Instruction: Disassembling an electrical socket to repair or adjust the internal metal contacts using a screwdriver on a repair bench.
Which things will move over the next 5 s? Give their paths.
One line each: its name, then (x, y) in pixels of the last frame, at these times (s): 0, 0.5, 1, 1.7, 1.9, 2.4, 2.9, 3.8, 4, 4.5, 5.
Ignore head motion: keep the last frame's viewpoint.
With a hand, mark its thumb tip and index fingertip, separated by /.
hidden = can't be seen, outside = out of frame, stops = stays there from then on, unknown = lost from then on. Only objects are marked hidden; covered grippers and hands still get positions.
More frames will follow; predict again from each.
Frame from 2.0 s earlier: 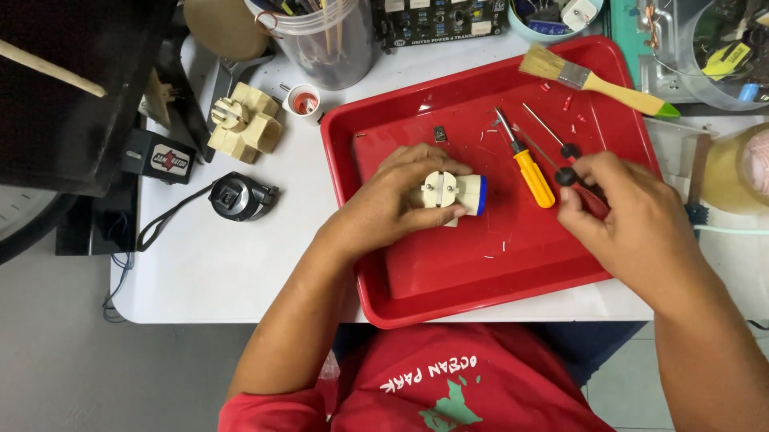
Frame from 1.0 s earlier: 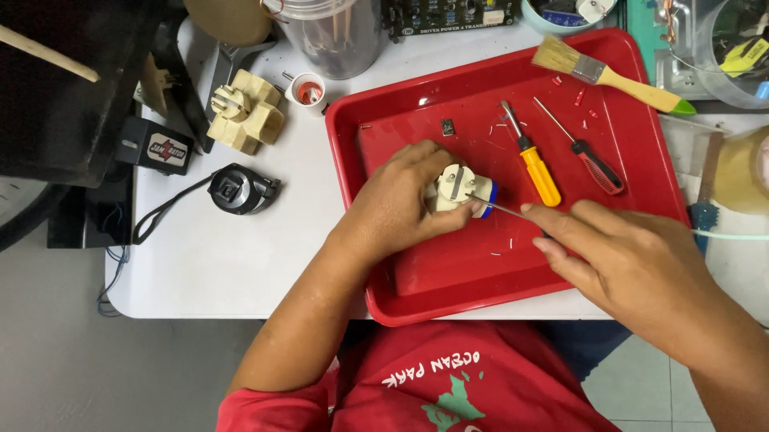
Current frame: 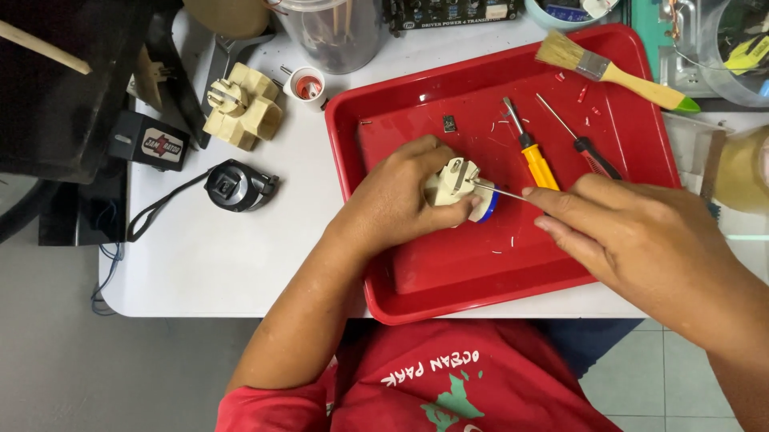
large red and black screwdriver: (517, 197) (511, 198) (504, 195) (554, 205) (554, 207) (491, 200) (497, 201) (572, 218) (571, 213) (575, 218) (565, 215)
metal contact strip: (460, 176) (461, 183) (457, 181) (460, 187) (464, 190) stops
left hand: (477, 205)/(462, 179) (470, 212)/(468, 184) (470, 206)/(469, 182) (471, 215)/(469, 176) (485, 213)/(464, 193) (495, 211)/(472, 182) (499, 214)/(472, 179) (493, 206)/(475, 179) (492, 206)/(471, 181) (494, 200)/(470, 182) (491, 196)/(470, 178)
right hand: (547, 222)/(529, 194) (554, 225)/(524, 194) (549, 221)/(511, 188) (544, 231)/(501, 195) (543, 224)/(501, 194) (541, 210)/(504, 192) (537, 207)/(507, 196) (525, 225)/(496, 193) (524, 222)/(498, 190) (518, 216)/(512, 203) (506, 216)/(496, 186)

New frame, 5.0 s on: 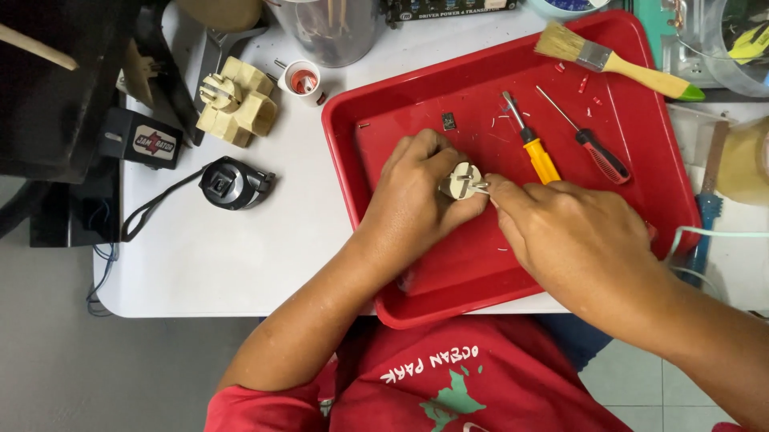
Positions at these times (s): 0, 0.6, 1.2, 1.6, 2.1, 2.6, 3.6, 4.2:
large red and black screwdriver: (565, 210) (477, 180) (571, 187) (573, 183) (569, 191) (552, 197) stops
left hand: (490, 192)/(468, 173) (480, 193)/(473, 176) (477, 201)/(470, 183) (486, 201)/(471, 184) (489, 201)/(475, 179) (480, 196)/(473, 175) stops
right hand: (505, 211)/(495, 181) (499, 201)/(492, 188) (500, 197)/(519, 204) (492, 192)/(527, 203) (485, 197)/(525, 204) (487, 195)/(509, 202) (493, 202)/(504, 208) (495, 203)/(506, 207)

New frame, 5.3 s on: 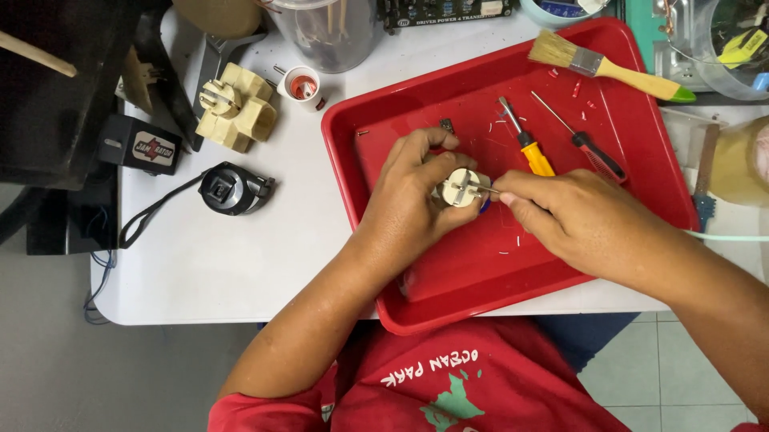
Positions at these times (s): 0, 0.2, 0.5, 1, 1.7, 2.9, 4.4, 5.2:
large red and black screwdriver: (495, 191) (492, 187) (490, 185) (490, 184) (484, 180) (489, 198) (465, 181) (551, 225)
left hand: (484, 199)/(474, 165) (485, 201)/(475, 167) (486, 199)/(476, 170) (488, 201)/(479, 171) (486, 200)/(477, 170) (479, 203)/(471, 174) (488, 237)/(472, 180) (487, 240)/(471, 196)
right hand: (508, 202)/(498, 208) (502, 200)/(501, 204) (500, 198)/(513, 209) (500, 197)/(513, 209) (493, 192)/(502, 203) (504, 211)/(519, 209) (490, 198)/(466, 166) (539, 195)/(523, 183)

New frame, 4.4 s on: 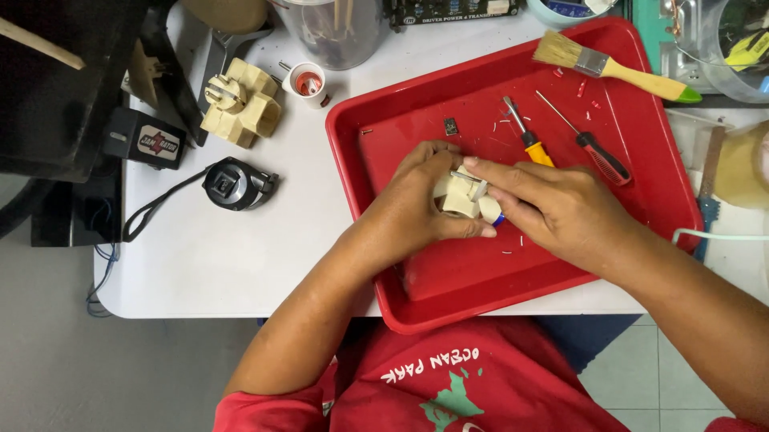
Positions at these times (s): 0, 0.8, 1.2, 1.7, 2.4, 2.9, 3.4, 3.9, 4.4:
cream multi-socket adapter with blue rim: (466, 197) (470, 199) (467, 209) (469, 221) (474, 226) (486, 205) (488, 193) (487, 186) (494, 180)
large red and black screwdriver: (471, 179) (556, 224) (484, 250) (495, 261) (503, 257) (538, 235) (526, 209) (547, 230) (539, 231)
metal contact strip: (476, 190) (479, 185) hidden hidden hidden (498, 196) (500, 183) (494, 174) (501, 178)
left hand: (493, 235)/(477, 178) (492, 238)/(477, 194) (487, 248)/(475, 209) (488, 260)/(468, 208) (484, 261)/(479, 216) (497, 242)/(497, 174) (509, 217)/(488, 160) (505, 212)/(481, 150) (497, 192)/(484, 147)
right hand: (496, 197)/(472, 164) (544, 194)/(529, 182) (492, 211)/(482, 213) (506, 228)/(497, 228) (518, 215)/(499, 214) (514, 199)/(515, 187) (495, 203)/(512, 174) (496, 220)/(512, 203) (497, 210)/(501, 207)

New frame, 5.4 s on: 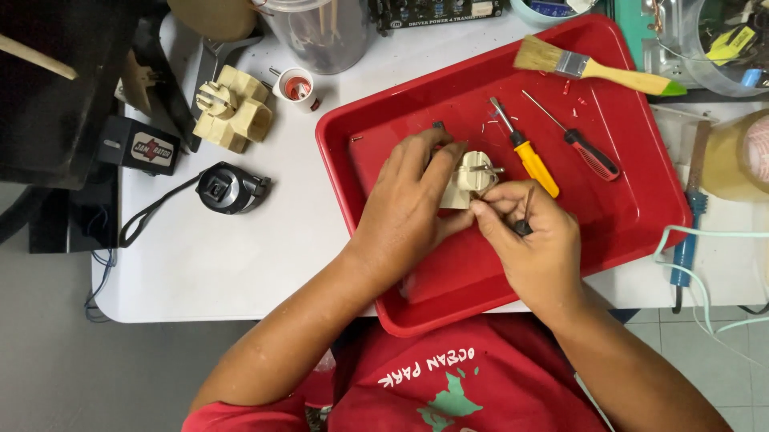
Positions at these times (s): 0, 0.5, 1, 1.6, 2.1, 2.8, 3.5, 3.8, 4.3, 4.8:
cream multi-socket adapter with blue rim: (471, 180) (469, 187) (469, 188) (466, 188) (458, 185) (454, 187) (440, 185) (438, 197) (442, 216) (442, 217)
large red and black screwdriver: (524, 223) (506, 215) (531, 208) (537, 198) (529, 199) (533, 166) (516, 206) (509, 218) (508, 227) (474, 190)
metal contact strip: (477, 169) (480, 172) (480, 176) (482, 177) (474, 174) (465, 170) (438, 162) (436, 173) (434, 193) (437, 192)
left hand: (479, 204)/(461, 147) (488, 213)/(466, 160) (480, 207)/(470, 160) (484, 210)/(469, 157) (483, 209)/(460, 155) (479, 216)/(459, 152) (470, 211)/(438, 143) (462, 250)/(435, 149) (461, 273)/(437, 175) (462, 264)/(437, 179)
right hand: (479, 207)/(489, 204) (468, 196)/(492, 170) (476, 197)/(492, 164) (479, 202)/(482, 153) (473, 192)/(481, 165) (479, 186)/(468, 158) (466, 208)/(459, 157) (464, 219)/(458, 174) (463, 240)/(455, 192) (499, 198)/(477, 177)

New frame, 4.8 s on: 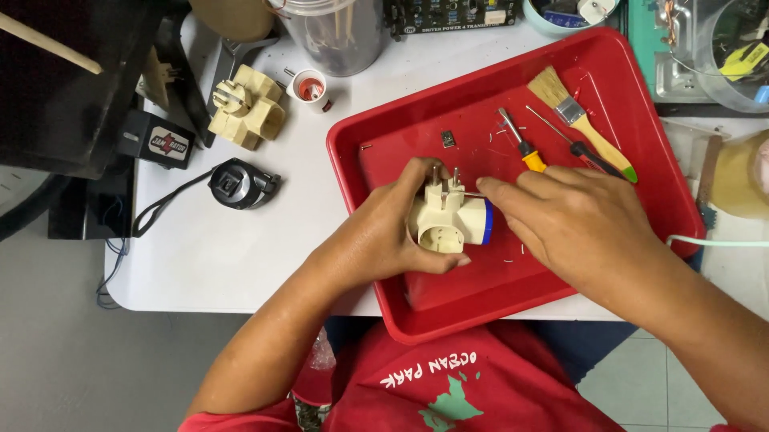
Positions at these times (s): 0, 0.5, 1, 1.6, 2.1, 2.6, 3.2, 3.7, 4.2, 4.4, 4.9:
cream multi-socket adapter with blue rim: (448, 221) (450, 225) (454, 229) (453, 226) (456, 223) (457, 222) (457, 219) (459, 215) (459, 240) (459, 246) (453, 195)
large red and black screwdriver: (481, 196) (473, 201) (461, 205) (464, 198) (466, 196) (469, 192) (478, 189) (529, 195) (541, 208) (540, 209) (587, 163)
metal contact strip: (443, 196) (447, 201) (452, 205) (452, 200) (454, 198) (454, 197) (454, 194) (455, 193) (461, 200) (468, 205) (526, 163)
left hand: (466, 268)/(445, 183) (463, 273)/(448, 186) (470, 277)/(453, 189) (472, 270)/(451, 188) (473, 268)/(451, 180) (473, 268)/(455, 177) (474, 266)/(453, 178) (475, 262)/(455, 180) (470, 285)/(455, 208) (469, 293)/(460, 215) (467, 234)/(442, 168)
right hand: (506, 205)/(484, 183) (511, 199)/(480, 185) (487, 208)/(503, 222) (479, 210)/(503, 217) (483, 203)/(507, 215) (484, 199)/(507, 208) (488, 192)/(508, 200) (511, 195)/(517, 187) (499, 201)/(471, 208) (499, 204)/(479, 214) (534, 149)/(524, 144)

